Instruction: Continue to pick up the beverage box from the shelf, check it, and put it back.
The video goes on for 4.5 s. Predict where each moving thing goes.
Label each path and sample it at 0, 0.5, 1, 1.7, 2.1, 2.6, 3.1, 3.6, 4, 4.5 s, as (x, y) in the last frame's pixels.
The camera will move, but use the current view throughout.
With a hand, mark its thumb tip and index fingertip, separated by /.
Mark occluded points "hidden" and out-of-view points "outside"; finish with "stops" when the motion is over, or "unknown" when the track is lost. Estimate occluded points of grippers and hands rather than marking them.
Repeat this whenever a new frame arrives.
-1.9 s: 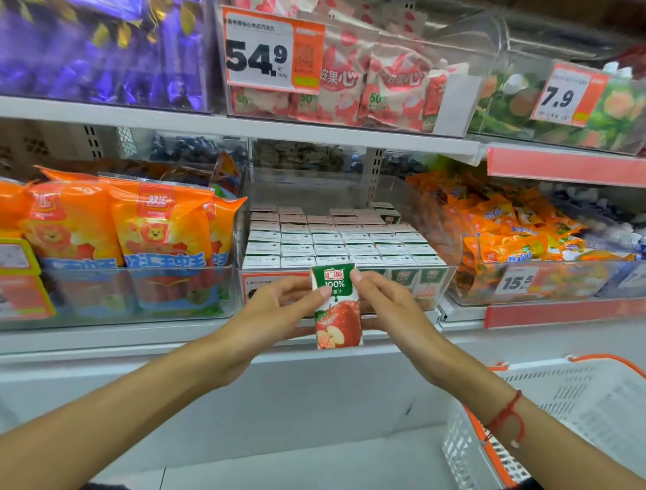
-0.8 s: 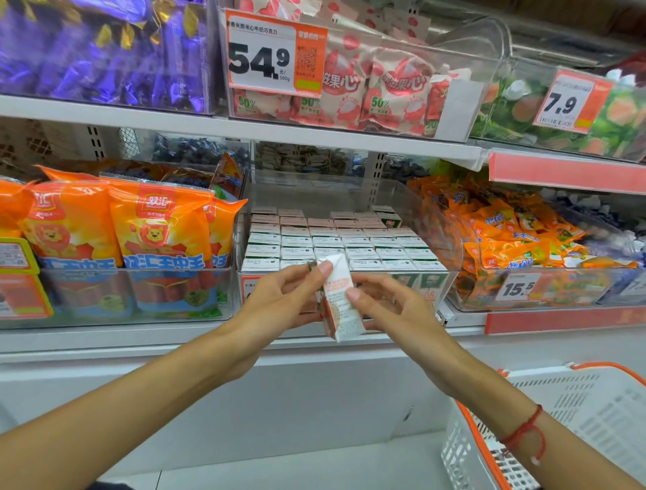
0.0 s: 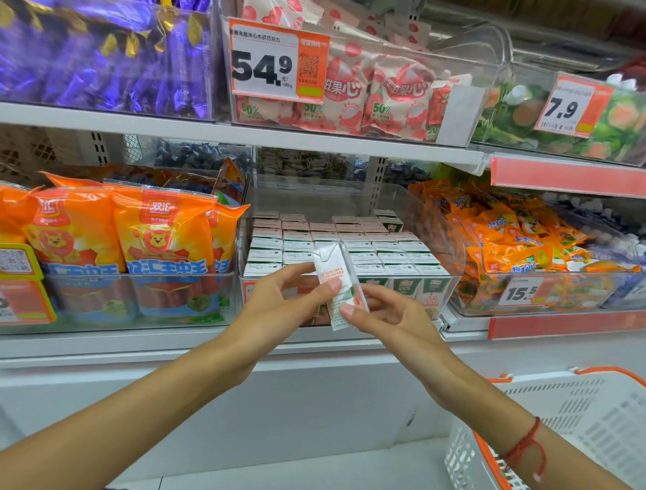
apple juice carton: (339, 285) (341, 299) (344, 302) (341, 286) (351, 297) (330, 284) (348, 287) (349, 295) (333, 273) (344, 285)
left hand: (340, 275)/(332, 257) (337, 288)/(340, 273) (350, 289)/(341, 286) (354, 314)/(339, 265) (352, 315)/(352, 267) (332, 268)/(319, 255) (329, 263)/(337, 277) (334, 275)/(335, 297) (334, 258)/(335, 247) (346, 304)/(346, 260)
right hand: (336, 307)/(340, 288) (346, 313)/(329, 298) (328, 326)/(347, 294) (369, 294)/(347, 281) (376, 290)/(356, 284) (342, 323)/(339, 267) (369, 278)/(356, 275) (363, 281)/(349, 290) (334, 303)/(348, 257) (362, 297)/(361, 257)

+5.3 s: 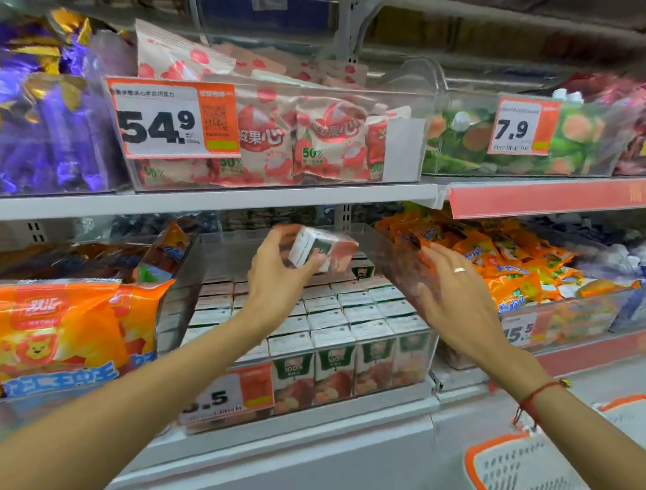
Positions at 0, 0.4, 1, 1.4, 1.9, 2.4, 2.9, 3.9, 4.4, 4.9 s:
apple juice carton: (323, 251) (360, 258) (367, 271) (366, 272) (366, 272) (366, 272) hidden hidden hidden hidden
peach juice carton with orange 08 label: (360, 266) hidden hidden hidden hidden (361, 257) (335, 265) (284, 407) (258, 375) (270, 403)
left hand: (324, 254)/(307, 229) (361, 263)/(357, 234) (369, 273)/(370, 269) (363, 264)/(365, 263) (360, 266)/(354, 261) (362, 254)/(355, 249) (307, 239)/(313, 244) (264, 390)/(272, 371) (249, 368)/(257, 351) (274, 389)/(275, 364)
right hand: (419, 285)/(424, 251) (428, 281)/(429, 255) (436, 280)/(430, 257) (436, 280)/(431, 256) (436, 280)/(431, 257) (436, 279)/(429, 257) (428, 287)/(438, 256) (294, 371)/(284, 376) (261, 426)/(275, 375) (284, 395)/(288, 396)

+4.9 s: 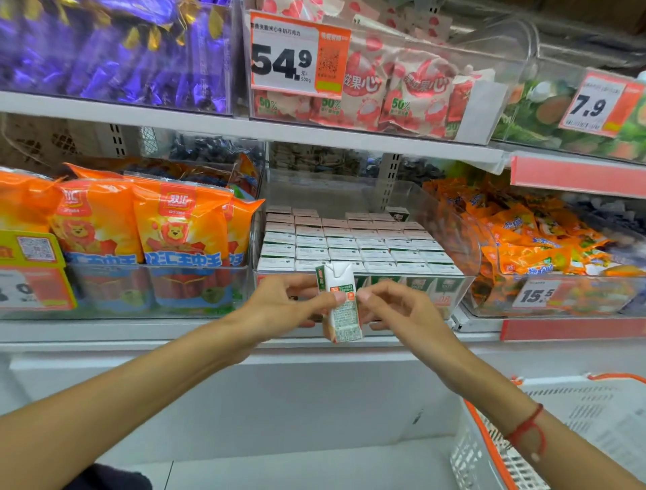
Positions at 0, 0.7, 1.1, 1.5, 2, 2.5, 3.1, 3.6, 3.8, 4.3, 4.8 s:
peach juice carton with orange 08 label: (340, 302) (347, 293) (354, 282) (344, 279) (348, 289) (362, 297) (333, 272) (352, 280) (351, 283) (365, 254) (348, 283)
left hand: (345, 292)/(342, 277) (350, 282)/(347, 267) (350, 276)/(338, 266) (332, 261)/(326, 261) (341, 275)/(348, 266) (355, 311)/(352, 274) (323, 255)/(317, 230) (333, 262)/(336, 282) (334, 262)/(334, 287) (355, 268)/(340, 208) (335, 254)/(340, 267)
right hand: (356, 296)/(353, 301) (349, 320)/(341, 285) (343, 308)/(361, 271) (363, 284)/(346, 279) (361, 296)/(355, 280) (367, 312)/(367, 274) (351, 313)/(349, 252) (380, 272)/(359, 285) (381, 271)/(367, 308) (382, 279)/(381, 237) (366, 309)/(360, 264)

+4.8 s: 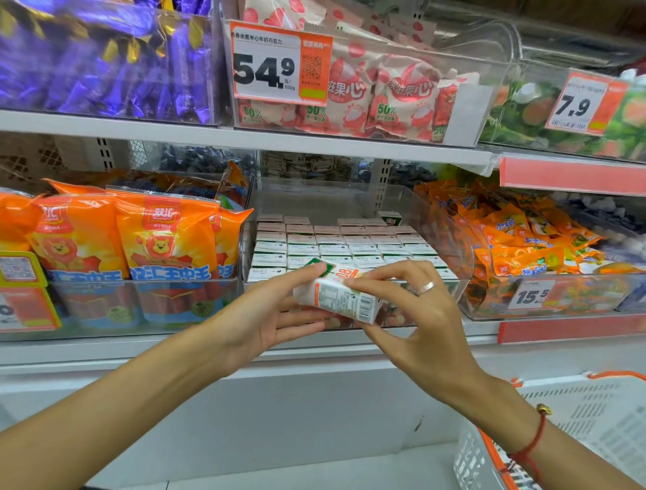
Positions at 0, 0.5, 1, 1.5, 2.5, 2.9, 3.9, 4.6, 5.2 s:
peach juice carton with orange 08 label: (339, 292) (355, 276) (377, 206) (392, 212) (388, 216) hidden hidden hidden hidden
apple juice carton: (390, 218) (390, 218) hidden hidden hidden (388, 215) (389, 214) (361, 301) (344, 290)
left hand: (325, 263)/(332, 276) (343, 280)/(331, 248) (373, 211)/(362, 189) (391, 219)/(388, 196) (389, 217)/(389, 210) (395, 218)/(384, 216) (375, 185)/(373, 192) (348, 272)/(351, 277) (330, 265)/(335, 265)
right hand: (359, 318)/(351, 273) (386, 270)/(373, 247) (442, 246)/(441, 221) (453, 244)/(462, 219) (452, 246)/(462, 220) (453, 245)/(461, 221) (451, 246)/(465, 217) (367, 275)/(346, 288) (360, 305)/(349, 288)

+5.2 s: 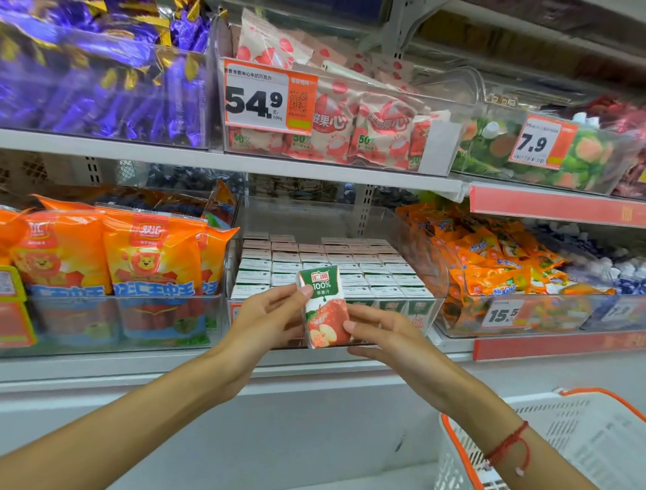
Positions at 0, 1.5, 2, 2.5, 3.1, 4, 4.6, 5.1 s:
apple juice carton: (325, 307) (325, 297) (328, 298) (336, 301) (326, 299) (347, 291) (341, 284) (347, 297)
left hand: (312, 283)/(316, 283) (315, 280)/(316, 275) (322, 284)/(327, 274) (341, 295)/(331, 286) (330, 315)/(329, 266) (337, 310)/(330, 264) (319, 275)/(325, 298) (328, 286)/(331, 292)
right hand: (339, 322)/(330, 306) (320, 331)/(336, 289) (342, 307)/(323, 299) (318, 322)/(340, 304) (348, 301)/(333, 289) (351, 297)/(351, 286) (371, 273)/(354, 290) (369, 278)/(347, 288)

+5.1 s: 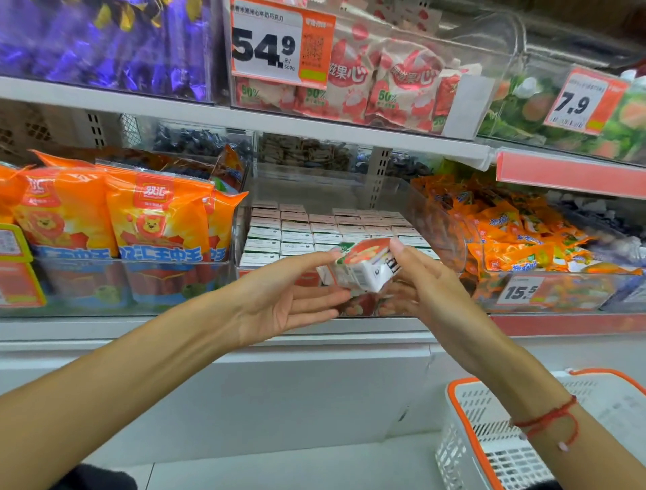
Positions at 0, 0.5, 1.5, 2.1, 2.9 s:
apple juice carton: (361, 266) (366, 267) (384, 183) (387, 198) (384, 205)
left hand: (342, 254)/(343, 262) (360, 284)/(358, 240) (383, 184)/(374, 164) (390, 203)/(389, 184) (383, 210)/(384, 197)
right hand: (386, 245)/(361, 257) (367, 289)/(378, 251) (443, 241)/(442, 219) (453, 240)/(451, 216) (453, 242)/(450, 217)

